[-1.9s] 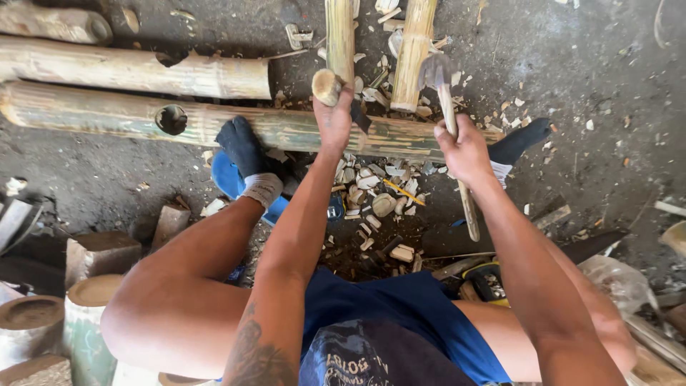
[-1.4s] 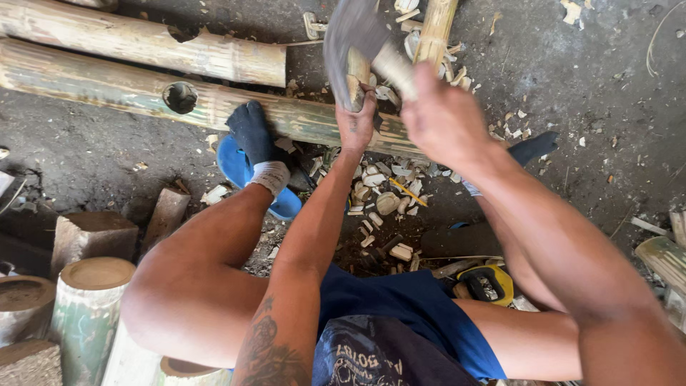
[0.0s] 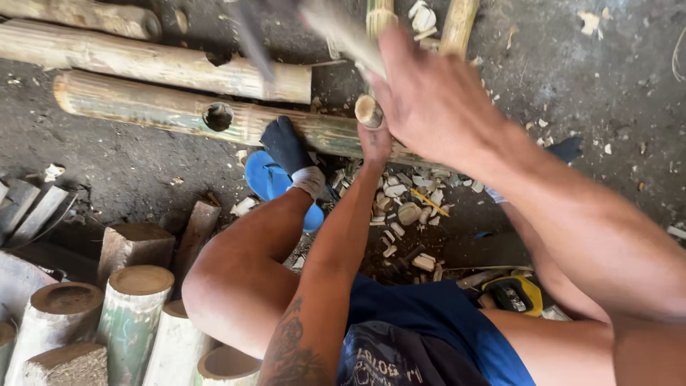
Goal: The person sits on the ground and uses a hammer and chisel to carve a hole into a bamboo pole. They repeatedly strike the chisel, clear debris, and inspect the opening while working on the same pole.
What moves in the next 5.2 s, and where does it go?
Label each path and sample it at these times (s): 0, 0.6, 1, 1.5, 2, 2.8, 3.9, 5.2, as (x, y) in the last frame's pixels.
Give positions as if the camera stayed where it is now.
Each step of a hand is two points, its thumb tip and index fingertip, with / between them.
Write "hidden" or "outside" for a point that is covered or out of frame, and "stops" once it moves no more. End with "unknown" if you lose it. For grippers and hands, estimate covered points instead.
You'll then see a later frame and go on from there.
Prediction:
claw hammer with wooden handle: (332, 30) (347, 47) (404, 115) (465, 176) (464, 183) (547, 144) (685, 158) (519, 190)
wooden-handled chisel: (370, 115) (370, 116) (364, 118) (438, 99) (432, 90) (465, 108) (478, 121) (412, 106)
left hand: (387, 113)/(385, 105) (394, 120)/(390, 106) (384, 117)/(382, 113) (449, 109)/(439, 90) (457, 82)/(440, 60) (481, 125)/(483, 106) (487, 140)/(493, 112) (423, 93)/(414, 78)
right hand: (391, 87)/(403, 68) (398, 100)/(400, 86) (422, 148)/(430, 139) (453, 190)/(453, 189) (450, 193)/(453, 192) (525, 169)/(529, 165) (660, 165)/(645, 168) (501, 204)/(504, 201)

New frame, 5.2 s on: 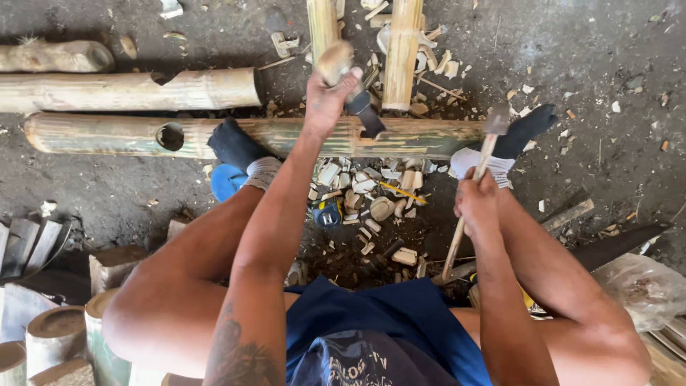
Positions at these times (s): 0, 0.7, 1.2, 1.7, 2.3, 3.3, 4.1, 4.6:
claw hammer with wooden handle: (482, 163) (442, 116) (300, 110) (295, 126) (293, 118) (461, 135) (482, 180) (547, 168)
wooden-handled chisel: (349, 88) (330, 91) (310, 114) (320, 128) (322, 121) (350, 83) (406, 93) (433, 122)
left hand: (356, 73)/(347, 57) (349, 85)/(339, 76) (330, 100)/(321, 90) (328, 104)/(328, 101) (340, 111)/(337, 104) (369, 76)/(345, 50) (418, 102)/(418, 73) (427, 148)/(447, 96)
right hand: (465, 180)/(467, 177) (434, 149)/(431, 131) (339, 127)/(333, 101) (335, 137)/(324, 114) (335, 135)/(326, 113) (452, 163)/(456, 158) (464, 199)/(469, 194) (478, 185)/(487, 173)

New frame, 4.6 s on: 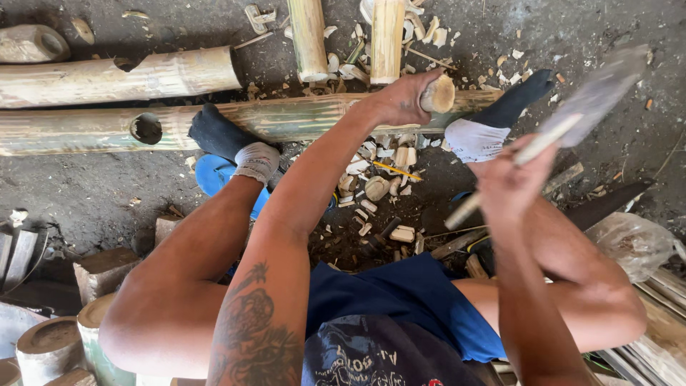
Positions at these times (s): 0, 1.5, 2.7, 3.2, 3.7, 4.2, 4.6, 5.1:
claw hammer with wooden handle: (549, 137) (600, 158) (482, 153) (463, 156) (453, 151) (435, 67) (294, 94) (289, 106)
wooden-handled chisel: (429, 98) (431, 113) (404, 58) (301, 85) (287, 96) (308, 92) (308, 103) (301, 106)
left hand: (424, 125)/(441, 69) (423, 138)/(440, 90) (423, 55)/(409, 31) (313, 73)/(298, 60) (296, 81)/(287, 79) (322, 81)/(316, 74) (323, 86)/(314, 76) (322, 91)/(313, 84)
right hand: (478, 160)/(487, 147) (530, 163)/(556, 160) (468, 173)/(471, 168) (449, 179)/(450, 173) (440, 177)/(441, 173) (431, 110)/(436, 85) (336, 110)/(324, 71) (334, 130)/(331, 95)

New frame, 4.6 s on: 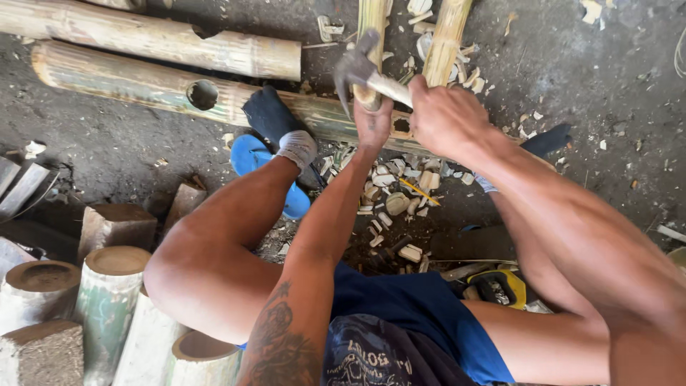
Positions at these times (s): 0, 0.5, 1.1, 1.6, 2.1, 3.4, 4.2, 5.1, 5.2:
claw hammer with wooden handle: (388, 87) (371, 99) (371, 56) (401, 132) (474, 134) (403, 96) (473, 28) (456, 133) (475, 129)
wooden-handled chisel: (370, 105) (360, 107) (370, 99) (388, 141) (380, 74) (366, 108) (391, 101) (414, 137) (434, 160)
left hand: (388, 94)/(383, 83) (383, 99)/(377, 90) (392, 100)/(388, 93) (410, 126)/(403, 112) (398, 71)/(394, 59) (395, 98)/(395, 89) (401, 104)/(399, 92) (424, 143)/(429, 127) (435, 157)/(449, 137)
right hand: (424, 109)/(420, 74) (408, 129)/(410, 99) (417, 99)/(420, 76) (437, 146)/(430, 123) (471, 162)/(474, 154) (442, 110)/(436, 99) (479, 79)/(481, 64) (457, 158)/(463, 147) (468, 157)/(471, 152)

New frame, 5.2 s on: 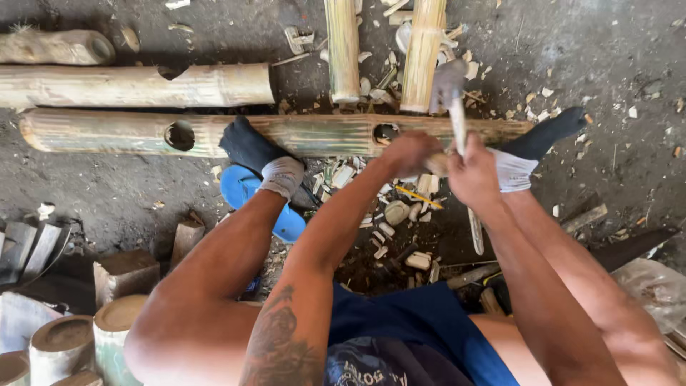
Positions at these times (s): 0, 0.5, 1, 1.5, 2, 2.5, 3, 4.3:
claw hammer with wooden handle: (459, 123) (487, 135) (542, 107) (601, 87) (490, 42) (416, 102) (439, 131) (505, 95)
wooden-handled chisel: (424, 159) (388, 69) (402, 86) (381, 101) (381, 97) (375, 103) (399, 126) (392, 89)
left hand: (425, 156)/(436, 132) (413, 72)/(402, 48) (413, 96)/(417, 69) (397, 106)/(393, 86) (396, 110)/(389, 86) (390, 114)/(389, 91) (408, 127)/(411, 119) (410, 94)/(399, 67)
right hand: (456, 155)/(459, 148) (476, 155)/(480, 152) (514, 130)/(521, 121) (576, 115)/(603, 89) (492, 117)/(502, 89) (422, 142)/(433, 123) (441, 156)/(449, 145) (476, 120)/(490, 102)

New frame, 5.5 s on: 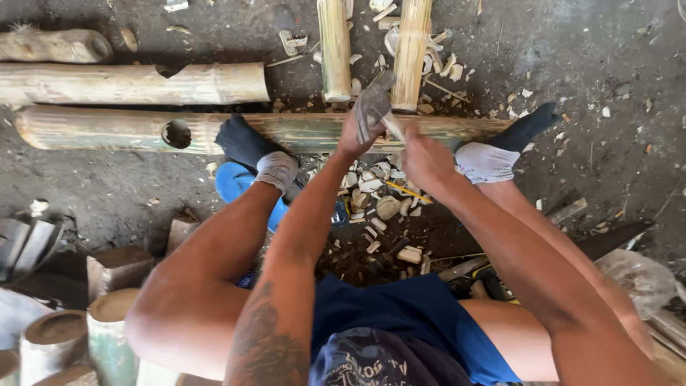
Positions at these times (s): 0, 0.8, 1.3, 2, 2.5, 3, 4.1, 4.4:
claw hammer with wooden handle: (391, 124) (446, 121) (463, 120) (429, 36) (416, 59) (420, 126) (469, 47) (458, 7)
wooden-handled chisel: (364, 124) (405, 106) (373, 96) (363, 107) (368, 115) (381, 94) (392, 64) (391, 64)
left hand: (389, 121)/(378, 95) (423, 99)/(419, 83) (392, 90)/(376, 72) (383, 104)/(367, 87) (387, 117)/(376, 99) (397, 106)/(380, 80) (409, 63)/(394, 46) (409, 69)/(395, 52)
right hand: (415, 144)/(416, 123) (448, 152)/(454, 138) (462, 145)/(463, 136) (437, 80)/(443, 50) (437, 103)/(444, 80) (427, 151)/(430, 143) (469, 89)/(475, 66) (465, 41)/(472, 14)

